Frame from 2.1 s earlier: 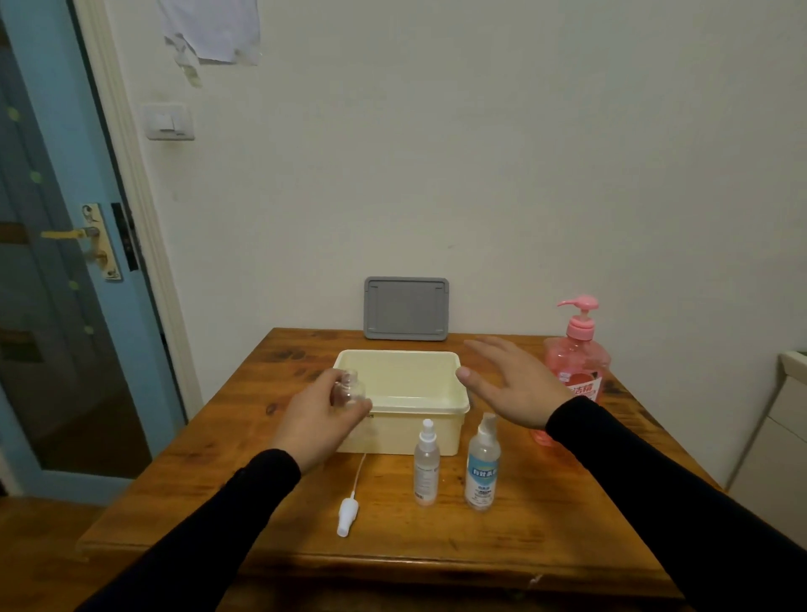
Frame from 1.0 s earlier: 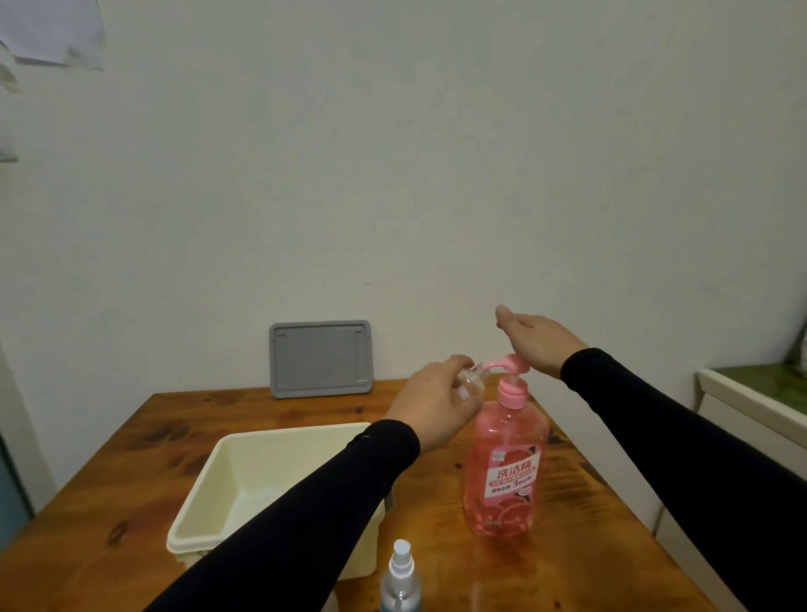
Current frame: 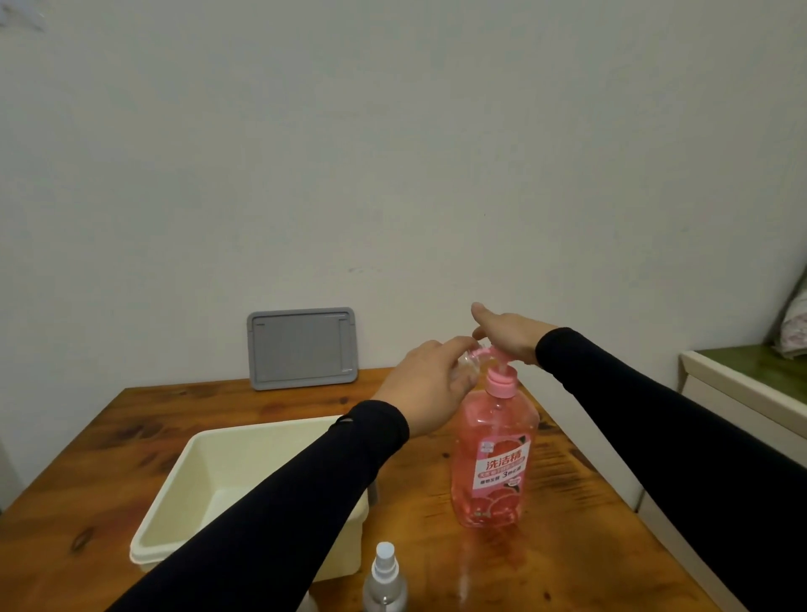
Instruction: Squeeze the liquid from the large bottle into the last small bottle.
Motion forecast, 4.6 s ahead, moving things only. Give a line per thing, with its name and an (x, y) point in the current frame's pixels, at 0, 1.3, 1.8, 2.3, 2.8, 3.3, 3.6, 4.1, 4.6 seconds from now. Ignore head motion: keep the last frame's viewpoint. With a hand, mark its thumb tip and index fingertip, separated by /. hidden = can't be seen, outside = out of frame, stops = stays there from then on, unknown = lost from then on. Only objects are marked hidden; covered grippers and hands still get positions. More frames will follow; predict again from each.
right hand: (474, 303)/(473, 335) (471, 319)/(466, 348) (472, 312)/(466, 341) (473, 308)/(466, 338) (473, 303)/(466, 333) (474, 304)/(467, 334) (472, 319)/(466, 350) stops

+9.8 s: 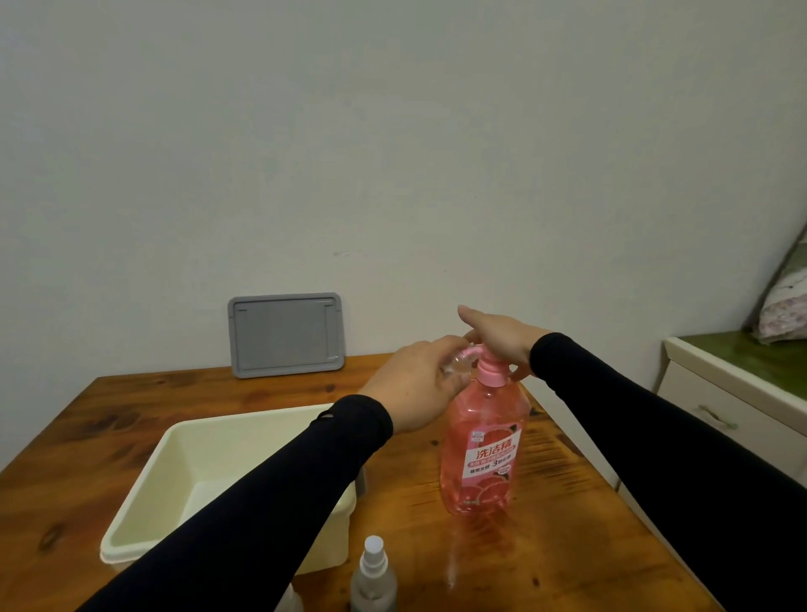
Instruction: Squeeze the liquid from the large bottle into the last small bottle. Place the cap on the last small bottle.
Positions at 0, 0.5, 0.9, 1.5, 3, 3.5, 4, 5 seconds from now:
small clear plastic bottle: (453, 370) (452, 371) (451, 368) (450, 371) (439, 371) (422, 369) (343, 380) outside
left hand: (470, 363)/(470, 330) (470, 366)/(470, 331) (472, 364)/(470, 326) (471, 368)/(470, 330) (465, 368)/(456, 338) (444, 362)/(434, 332) (362, 364)/(351, 334) (45, 577)/(26, 529)
right hand: (458, 305)/(458, 341) (460, 306)/(458, 341) (462, 301)/(457, 335) (462, 301)/(457, 338) (491, 266)/(468, 303) (493, 253)/(463, 290) (465, 230)/(425, 266) outside/(86, 601)

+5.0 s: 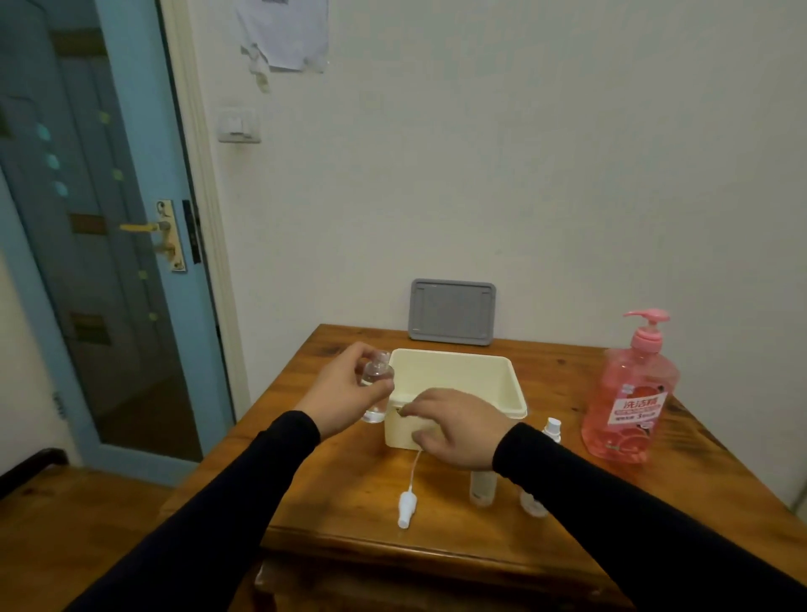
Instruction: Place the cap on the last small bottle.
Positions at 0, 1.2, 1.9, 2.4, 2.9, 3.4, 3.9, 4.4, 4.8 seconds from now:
small clear plastic bottle: (375, 386) (378, 389) (439, 394) (452, 386) (461, 383) (467, 383) (480, 384) (479, 380) (485, 379)
white spray cap with tube: (407, 506) (421, 403) (497, 299) (490, 315) (480, 339) (481, 343) (494, 338) stops
left hand: (395, 379)/(386, 357) (396, 383)/(389, 361) (457, 389)/(448, 364) (471, 382)/(460, 356) (481, 380)/(466, 350) (487, 375)/(478, 353) (501, 373)/(492, 353) (500, 369)/(490, 351) (507, 366)/(495, 348)
right hand: (411, 431)/(396, 406) (413, 409)/(403, 393) (495, 295)/(498, 286) (488, 310)/(491, 299) (480, 335)/(477, 322) (480, 342)/(476, 330) (480, 338)/(477, 334) (487, 335)/(487, 334) (487, 331)/(480, 331)

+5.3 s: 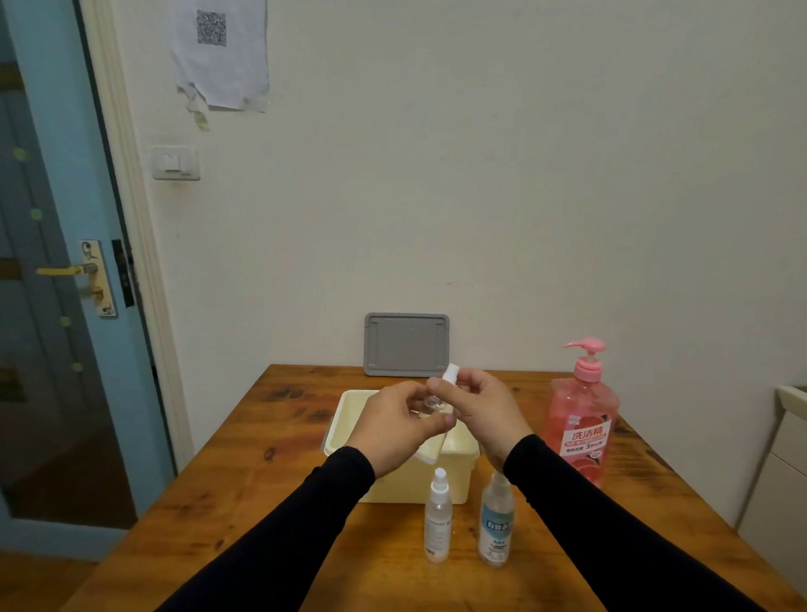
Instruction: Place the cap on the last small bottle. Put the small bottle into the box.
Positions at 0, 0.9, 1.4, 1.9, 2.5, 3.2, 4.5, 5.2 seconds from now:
small clear plastic bottle: (434, 428) (433, 425) (423, 424) (426, 424) (434, 420) (438, 415) (428, 396) (445, 429)
white spray cap with tube: (450, 376) (447, 374) (440, 381) (443, 380) (445, 368) (447, 364) (430, 356) (442, 403)
left hand: (454, 413)/(442, 392) (454, 412)/(441, 391) (447, 416)/(433, 397) (448, 414)/(442, 400) (446, 408)/(453, 399) (448, 396)/(456, 395) (448, 378)/(438, 369) (453, 429)/(445, 426)
right hand: (429, 379)/(434, 375) (431, 377)/(433, 367) (432, 386)/(433, 384) (439, 383)/(428, 376) (443, 371)/(431, 366) (438, 364)/(425, 365) (472, 340)/(467, 341) (479, 371)/(474, 380)

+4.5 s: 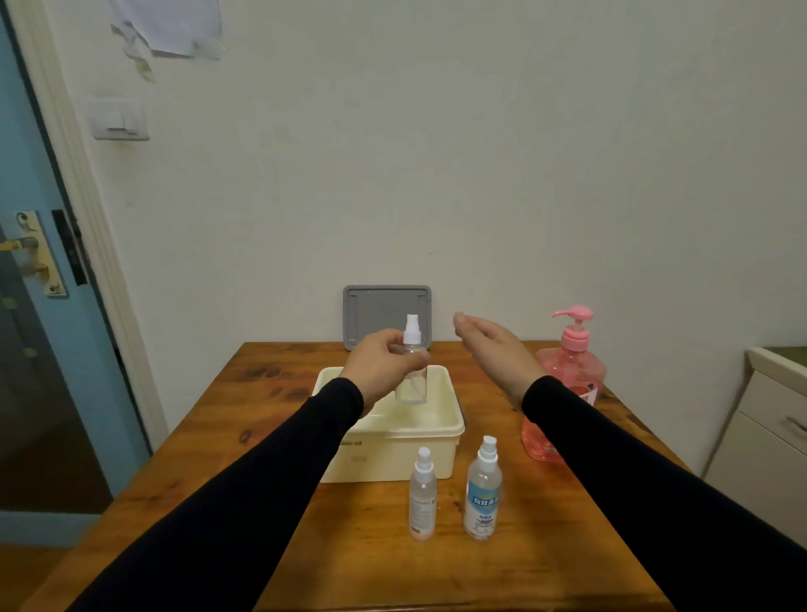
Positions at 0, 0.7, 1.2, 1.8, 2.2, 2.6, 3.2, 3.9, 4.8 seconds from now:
small clear plastic bottle: (411, 374) (429, 405) (430, 414) stops
white spray cap with tube: (412, 331) (426, 377) (427, 388) (428, 407) stops
small spray bottle with white label: (422, 498) (422, 498) (422, 498) (422, 498) (422, 498) (422, 498) (422, 498) (423, 496) (403, 401)
left hand: (431, 353)/(421, 344) (437, 404)/(429, 401) (436, 415)/(432, 413) (428, 408)/(426, 417) (427, 401)/(418, 405) (421, 378)/(416, 387) (409, 381)/(409, 380) (446, 501)/(434, 459) (415, 383)/(406, 367)
right hand: (457, 313)/(451, 313) (464, 344)/(458, 353) (460, 352)/(450, 365) (462, 356)/(453, 368) (466, 353)/(458, 365) (472, 350)/(465, 362) (493, 353)/(481, 363) (491, 365)/(483, 365) (487, 355)/(476, 360)

